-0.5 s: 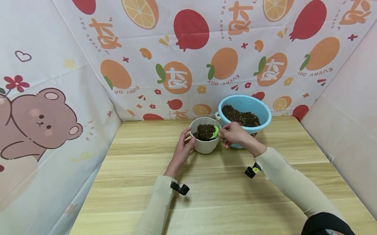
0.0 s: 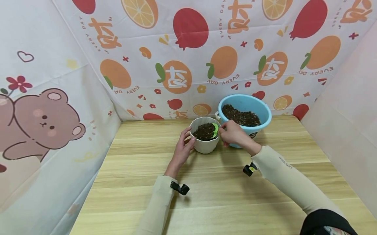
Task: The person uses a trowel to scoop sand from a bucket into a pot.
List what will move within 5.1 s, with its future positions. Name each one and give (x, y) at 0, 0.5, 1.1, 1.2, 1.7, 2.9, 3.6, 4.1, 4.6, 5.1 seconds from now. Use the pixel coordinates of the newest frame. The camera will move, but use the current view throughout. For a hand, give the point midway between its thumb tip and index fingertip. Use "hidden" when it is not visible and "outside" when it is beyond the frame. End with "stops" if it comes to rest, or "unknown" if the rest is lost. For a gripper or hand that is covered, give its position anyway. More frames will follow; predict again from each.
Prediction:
green trowel with wooden handle: (216, 131) (214, 132) (211, 132) (210, 133) (210, 134) (218, 124) (236, 107) (251, 104) (254, 106) (253, 108)
right hand: (209, 132) (209, 133) (208, 135) (207, 135) (207, 137) (215, 126) (234, 105) (248, 102) (249, 104) (250, 108)

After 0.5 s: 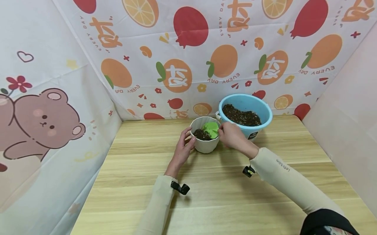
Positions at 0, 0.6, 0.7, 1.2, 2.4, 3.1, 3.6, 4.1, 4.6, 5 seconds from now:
green trowel with wooden handle: (214, 131) (211, 131) (210, 132) (210, 133) (218, 123) (236, 105) (251, 102) (254, 105) (253, 107) (252, 112)
right hand: (209, 132) (208, 133) (207, 134) (207, 136) (215, 125) (234, 104) (248, 101) (250, 103) (250, 107) (249, 111)

